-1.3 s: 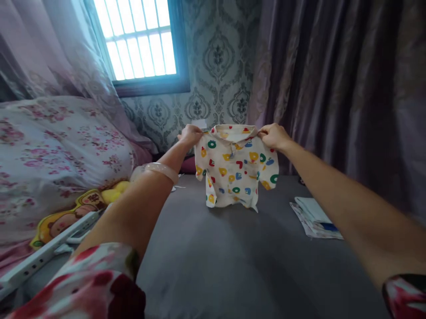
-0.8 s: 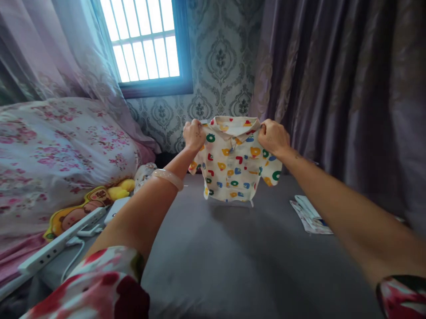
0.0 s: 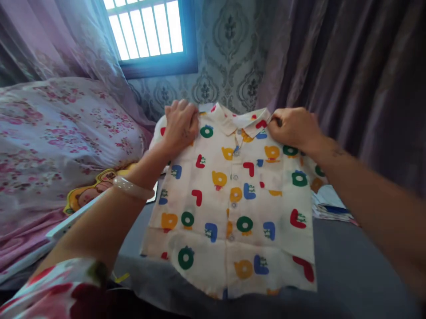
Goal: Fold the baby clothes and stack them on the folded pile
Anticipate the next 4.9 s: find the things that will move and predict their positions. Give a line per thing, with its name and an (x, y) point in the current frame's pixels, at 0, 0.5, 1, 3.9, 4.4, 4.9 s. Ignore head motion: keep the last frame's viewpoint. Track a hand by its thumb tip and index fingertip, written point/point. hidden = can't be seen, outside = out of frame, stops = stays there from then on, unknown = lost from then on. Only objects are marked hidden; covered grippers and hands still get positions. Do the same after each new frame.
white baby shirt with colorful letters: (233, 199) (232, 212) (232, 216) (229, 202) stops
left hand: (198, 114)/(199, 116) (209, 165)/(210, 166) (211, 169)/(212, 170) (197, 175)/(195, 171) (196, 175)/(197, 174) (195, 176)/(196, 175)
right hand: (273, 121)/(272, 121) (253, 167)/(252, 169) (249, 171)/(249, 173) (257, 175)/(257, 174) unknown

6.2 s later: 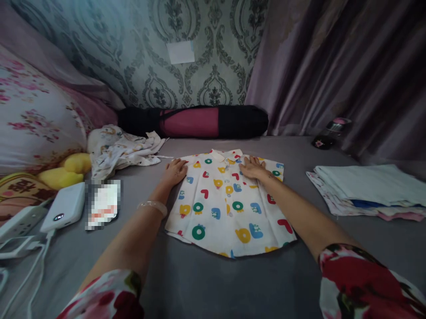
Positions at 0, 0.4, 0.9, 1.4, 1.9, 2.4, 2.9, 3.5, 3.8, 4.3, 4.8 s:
left hand: (185, 167)/(186, 161) (179, 167)/(183, 163) (175, 167)/(180, 161) (178, 163)/(178, 161) (177, 164)/(178, 162) (181, 165)/(178, 163) (182, 165)/(179, 164) (185, 167)/(181, 167) (180, 168)/(181, 166) (229, 204)/(227, 183) (224, 225)/(226, 200)
right hand: (240, 164)/(245, 158) (227, 157)/(235, 153) (210, 157)/(213, 149) (203, 165)/(207, 156) (166, 273)/(157, 249) (241, 181)/(241, 170) (249, 222)/(239, 198) (257, 220)/(246, 208) (268, 197)/(260, 190) (272, 200)/(270, 192) (271, 195)/(267, 186)

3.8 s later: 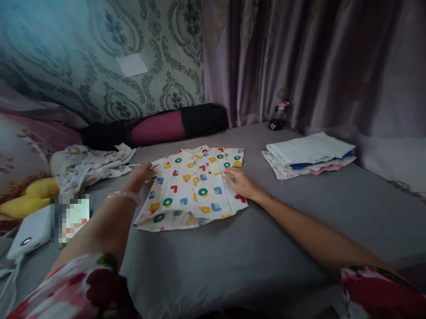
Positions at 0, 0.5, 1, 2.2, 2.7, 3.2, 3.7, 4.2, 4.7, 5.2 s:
left hand: (152, 171)/(153, 169) (194, 191)/(193, 174) (189, 208)/(193, 189) (245, 158)/(241, 154) (235, 149)/(234, 150) (211, 145)/(210, 145) unknown
right hand: (227, 177)/(221, 174) (231, 179)/(230, 173) (231, 176)/(228, 169) (237, 173)/(234, 174) (237, 171)/(233, 167) (232, 170)/(225, 169) (219, 194)/(214, 180) (219, 194)/(213, 182) (209, 174)/(207, 165) (209, 156)/(211, 151)

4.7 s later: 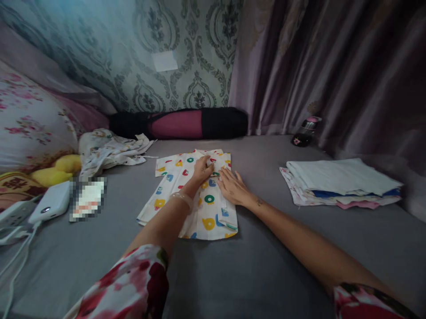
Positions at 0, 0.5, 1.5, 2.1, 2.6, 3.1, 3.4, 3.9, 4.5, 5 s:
left hand: (212, 165)/(211, 157) (210, 167)/(211, 156) (215, 172)/(221, 158) (219, 174)/(226, 170) (208, 165)/(213, 155) (203, 166)/(205, 156) (200, 171)/(200, 162) (182, 222)/(178, 191) (183, 230)/(201, 228) (182, 196)/(189, 196)
right hand: (219, 181)/(218, 171) (221, 162)/(224, 157) (224, 162)/(223, 157) (230, 161)/(224, 156) (224, 155)/(223, 151) (211, 160)/(220, 155) (211, 160)/(219, 155) (207, 161)/(214, 156) (204, 201)/(206, 186) (200, 189)/(204, 188)

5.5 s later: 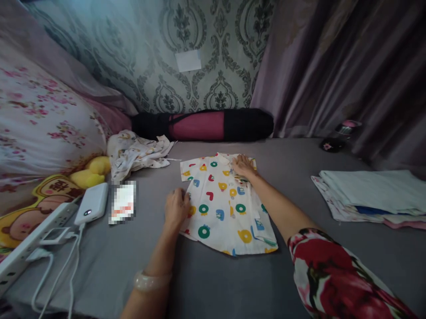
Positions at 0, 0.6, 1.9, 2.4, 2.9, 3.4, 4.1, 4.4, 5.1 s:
white baby shirt with colorful letters: (224, 200) (225, 201) (224, 195) (226, 201) (228, 203) (233, 199) stops
left hand: (187, 194)/(186, 192) (188, 194)/(188, 198) (184, 197)/(182, 202) (187, 199)/(185, 203) (200, 197)/(196, 201) (207, 196)/(206, 204) (215, 211)/(215, 198) (218, 215)/(215, 195) (214, 205)/(211, 192)
right hand: (234, 159)/(238, 156) (223, 162)/(226, 155) (178, 175)/(178, 170) (191, 160)/(188, 160) (217, 160)/(215, 151) (226, 166)/(224, 158) (233, 162)/(232, 156) (210, 167)/(212, 158) (209, 165)/(212, 158)

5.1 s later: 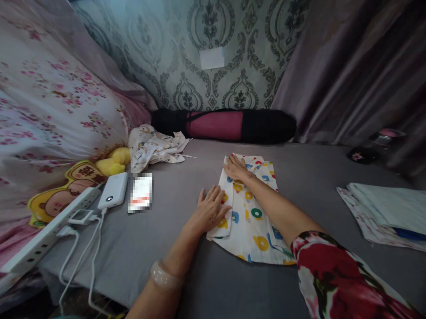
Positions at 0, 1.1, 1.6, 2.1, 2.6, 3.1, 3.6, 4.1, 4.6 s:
left hand: (229, 207)/(226, 193) (208, 195)/(210, 186) (207, 194)/(209, 184) (222, 203)/(221, 189) (222, 203)/(221, 189) (222, 203)/(221, 189) (221, 204)/(222, 190) (224, 208)/(224, 192) (229, 213)/(227, 194)
right hand: (224, 165)/(227, 159) (221, 174)/(224, 165) (214, 184)/(216, 175) (247, 164)/(248, 161) (235, 164)/(234, 161) (223, 170)/(226, 172) (221, 166)/(225, 159) (222, 164)/(225, 159) (247, 168)/(252, 162)

